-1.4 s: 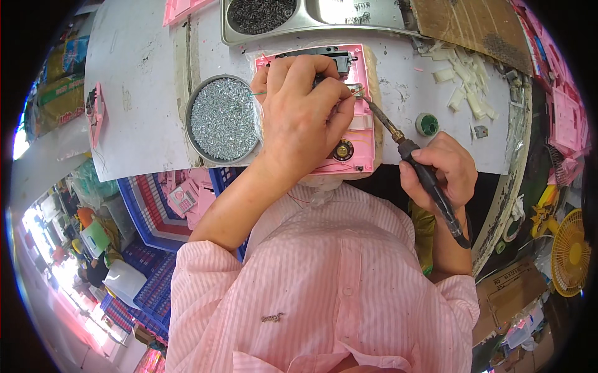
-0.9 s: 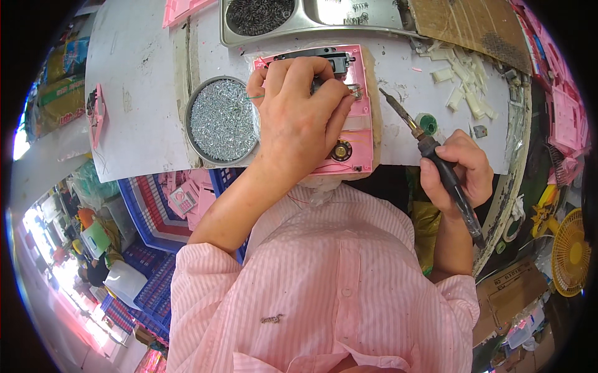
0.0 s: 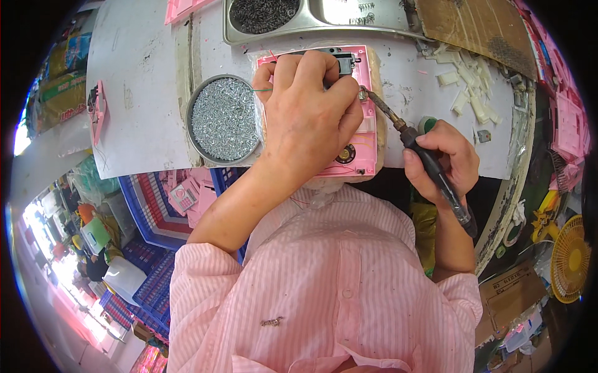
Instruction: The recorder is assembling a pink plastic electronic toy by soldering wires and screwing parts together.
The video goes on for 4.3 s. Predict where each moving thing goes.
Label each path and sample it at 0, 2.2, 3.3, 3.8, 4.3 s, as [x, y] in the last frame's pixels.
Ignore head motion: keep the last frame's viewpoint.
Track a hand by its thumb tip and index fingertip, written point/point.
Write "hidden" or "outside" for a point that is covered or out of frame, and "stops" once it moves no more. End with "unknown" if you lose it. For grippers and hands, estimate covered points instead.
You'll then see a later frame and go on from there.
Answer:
black-handled soldering iron: [420, 153] [426, 132] [403, 131] [402, 125] [429, 137]
left hand: [351, 100]/[349, 91] [318, 92]/[307, 89] [317, 89]/[304, 89] stops
right hand: [403, 150]/[422, 138] [402, 132]/[424, 103] [382, 129]/[390, 108] [376, 122]/[383, 102] [410, 138]/[426, 117]

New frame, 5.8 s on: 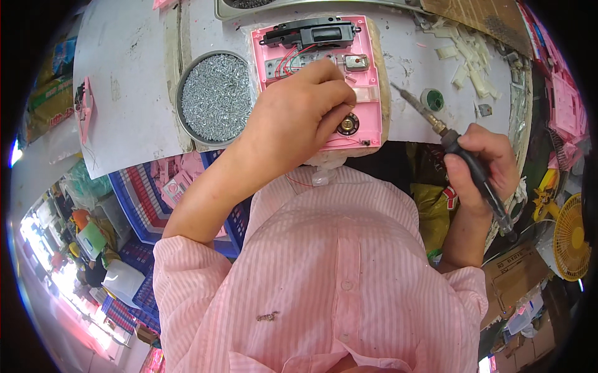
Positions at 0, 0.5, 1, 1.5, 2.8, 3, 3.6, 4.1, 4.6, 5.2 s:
black-handled soldering iron: [462, 156] [427, 164] [436, 159] [458, 159] [441, 163] [537, 188] [563, 194] hidden hidden hidden
left hand: [341, 106]/[346, 100] [340, 109]/[341, 102] [341, 107]/[342, 100] [341, 112]/[348, 101] [341, 127]/[349, 117] [336, 129]/[335, 127] [338, 110]/[342, 105] [330, 124]/[346, 108] [313, 76]/[319, 64] [308, 78]/[324, 65]
right hand: [443, 158]/[464, 136] [405, 163]/[416, 145] [416, 159]/[429, 139] [441, 160]/[459, 141] [423, 161]/[433, 140] [545, 186]/[548, 175] [566, 188]/[566, 189] [391, 166]/[400, 138] [365, 62]/[380, 62] [372, 54]/[382, 60]

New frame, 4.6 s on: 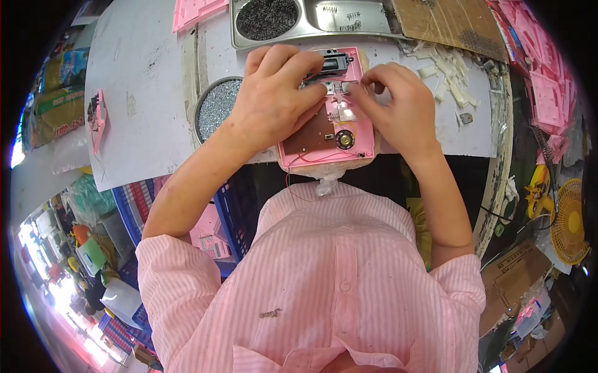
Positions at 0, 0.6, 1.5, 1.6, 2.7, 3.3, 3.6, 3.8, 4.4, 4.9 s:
pink plastic cover panel: hidden hidden hidden hidden [550, 77] [333, 95] [330, 102] [359, 92] [462, 113] [343, 96]
left hand: [315, 101]/[320, 90] [310, 102]/[324, 91] [322, 107]/[344, 94] [321, 108]/[344, 91] [308, 126]/[324, 97] [307, 126]/[274, 59] [309, 134]/[281, 76] [320, 137]/[300, 71] [329, 136]/[351, 98] [314, 130]/[284, 68]
right hand: [357, 87]/[370, 86] [363, 80]/[372, 84] [357, 88]/[371, 86] [351, 90]/[368, 84] [561, 127]/[568, 106] [378, 130]/[391, 84] [374, 134]/[384, 91] [398, 136]/[407, 104] [498, 164]/[479, 132] [396, 130]/[400, 101]

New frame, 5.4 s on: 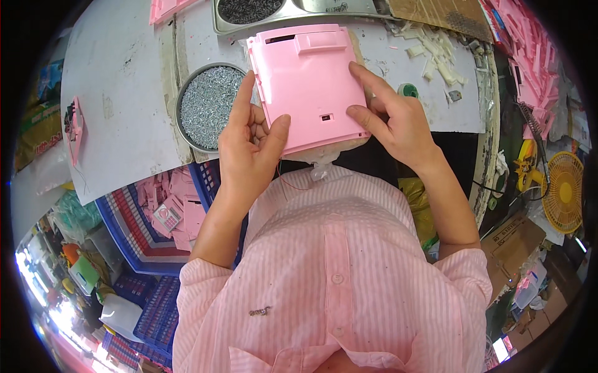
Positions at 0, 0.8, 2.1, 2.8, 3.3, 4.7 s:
grey electric screwdriver: hidden hidden [451, 30] [526, 142] [522, 134] [518, 150]
left hand: [286, 121]/[252, 78] [223, 109]/[216, 101] [260, 117]/[251, 116] [335, 141]/[331, 132] [334, 141]/[330, 132] [344, 133]/[349, 126]

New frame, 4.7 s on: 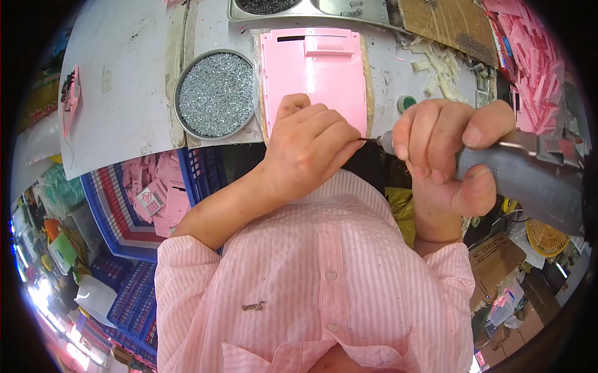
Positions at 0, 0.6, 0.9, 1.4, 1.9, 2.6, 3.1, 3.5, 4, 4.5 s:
grey electric screwdriver: [514, 171] [487, 79] [526, 106] [530, 124] [512, 89] [479, 72] [539, 119] [533, 92] [462, 9] outside
left hand: [343, 135]/[349, 129] [228, 87]/[221, 82] [342, 109]/[333, 87] [362, 117]/[362, 107] [239, 95]/[234, 90] [219, 75]/[213, 77] [336, 119]/[342, 108] [337, 106]/[333, 98] [305, 68]/[285, 73] [308, 71]/[305, 64]
right hand: [486, 179]/[472, 126] [438, 67]/[432, 44] [517, 116]/[497, 52] [538, 163]/[529, 93] [500, 91]/[483, 39] [412, 61]/[413, 47] [550, 178]/[538, 98] [526, 106]/[506, 56] outside outside

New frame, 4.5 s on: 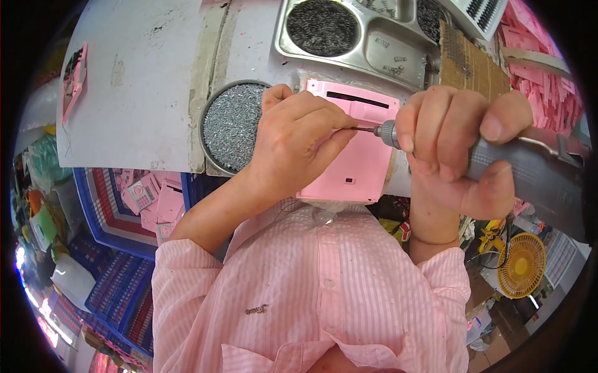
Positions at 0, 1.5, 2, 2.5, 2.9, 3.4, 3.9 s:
grey electric screwdriver: [514, 168] [522, 200] [500, 177] [417, 151] [438, 243] [412, 304] [375, 283]
left hand: [346, 134]/[348, 130] [312, 149]/[313, 142] [280, 135]/[272, 129] [264, 122]/[253, 127] [299, 165]/[296, 158] [303, 191]/[303, 179] [292, 160]/[315, 145]
right hand: [507, 192]/[497, 132] [444, 210]/[430, 131] [417, 156]/[415, 105] [294, 140]/[323, 121] [404, 244]/[387, 181] [376, 313]/[376, 251] [298, 263]/[319, 235]

